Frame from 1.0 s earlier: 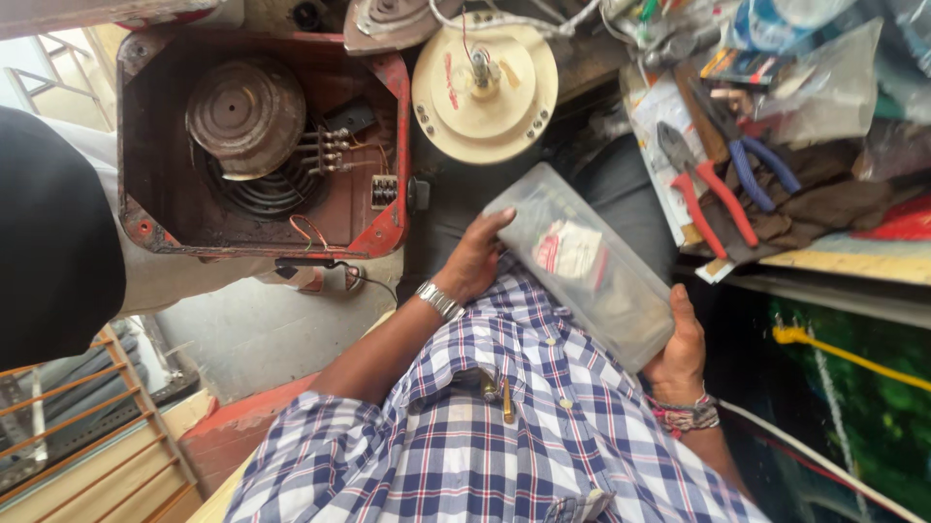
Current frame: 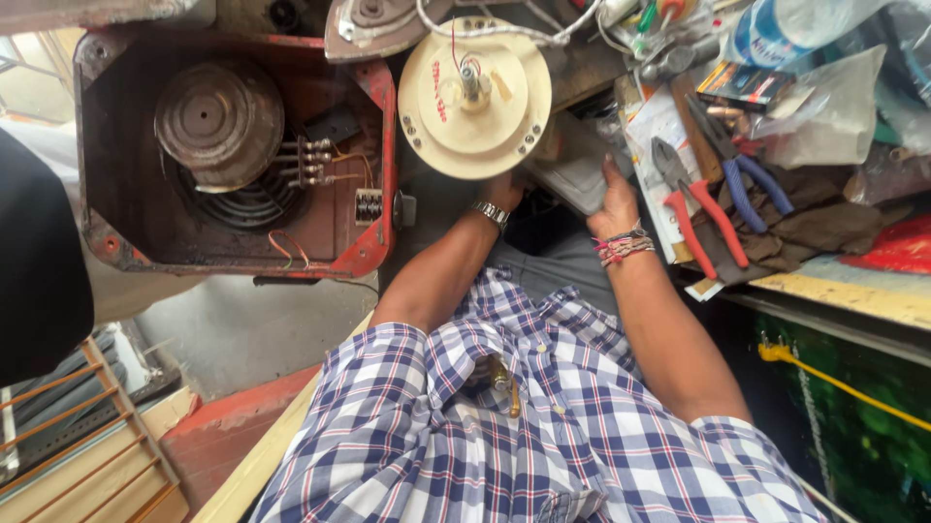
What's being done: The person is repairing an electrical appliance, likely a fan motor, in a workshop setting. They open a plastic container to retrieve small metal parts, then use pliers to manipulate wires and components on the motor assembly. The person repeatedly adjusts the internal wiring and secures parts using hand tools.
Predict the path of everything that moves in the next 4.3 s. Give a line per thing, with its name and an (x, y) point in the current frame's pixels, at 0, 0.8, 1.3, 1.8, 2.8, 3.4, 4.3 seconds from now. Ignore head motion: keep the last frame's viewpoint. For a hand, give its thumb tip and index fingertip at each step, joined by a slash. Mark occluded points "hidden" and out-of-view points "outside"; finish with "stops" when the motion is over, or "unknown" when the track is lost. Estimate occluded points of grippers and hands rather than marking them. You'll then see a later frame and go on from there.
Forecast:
left hand: (513, 141)/(522, 141) (534, 144)/(539, 142) (517, 236)/(524, 229) (528, 310)/(526, 287) outside outside outside
right hand: (609, 155)/(597, 152) (507, 120)/(505, 115) (499, 144)/(505, 139) (580, 316)/(580, 298) outside outside outside

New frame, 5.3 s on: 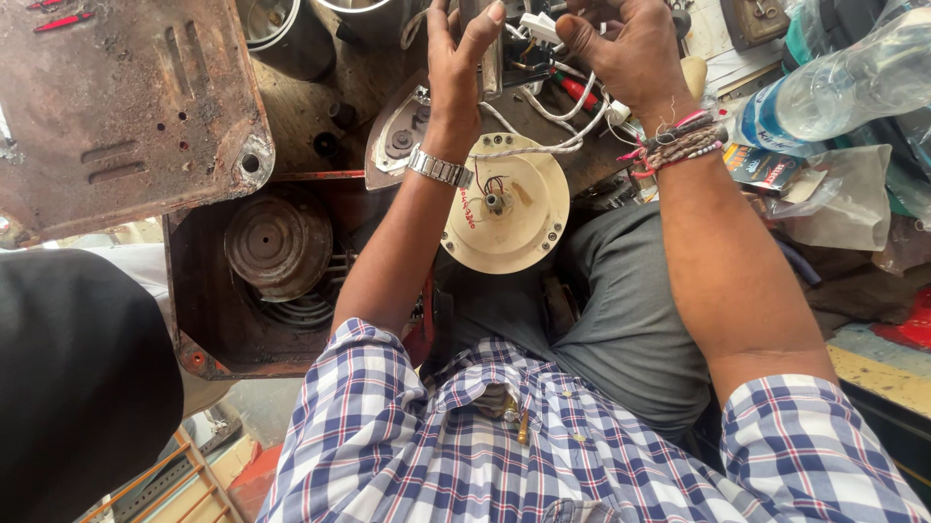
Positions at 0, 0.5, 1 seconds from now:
left hand: (490, 21)/outside (493, 17)/outside (512, 18)/outside
right hand: (560, 28)/(571, 11) (550, 80)/(548, 47) (550, 73)/(555, 59)

